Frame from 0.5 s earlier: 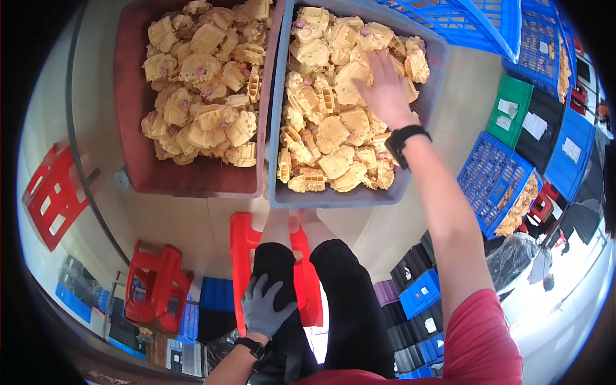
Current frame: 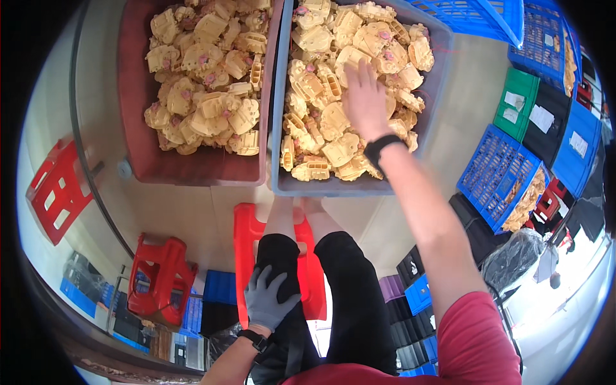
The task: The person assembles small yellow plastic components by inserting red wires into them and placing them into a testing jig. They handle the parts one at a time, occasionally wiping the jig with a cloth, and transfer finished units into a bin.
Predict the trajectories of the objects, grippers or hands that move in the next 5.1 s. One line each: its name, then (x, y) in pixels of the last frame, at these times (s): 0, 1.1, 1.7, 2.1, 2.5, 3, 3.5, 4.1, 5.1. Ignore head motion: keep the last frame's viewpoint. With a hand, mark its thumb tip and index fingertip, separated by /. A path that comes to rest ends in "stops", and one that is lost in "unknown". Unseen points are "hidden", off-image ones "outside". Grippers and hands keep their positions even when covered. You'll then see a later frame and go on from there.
yellow plastic component: (409, 100) (409, 100) (409, 100) (409, 100) (409, 100) (409, 100) (409, 100) (431, 101) (411, 94)
right hand: (349, 91)/(351, 63) (301, 112)/(301, 88) (337, 82)/(349, 62) (345, 95)/(343, 76) (388, 123)/(404, 107) (387, 138)/(393, 121) (395, 119)/(407, 106) (428, 97)/(434, 98) (415, 69)/(428, 57)

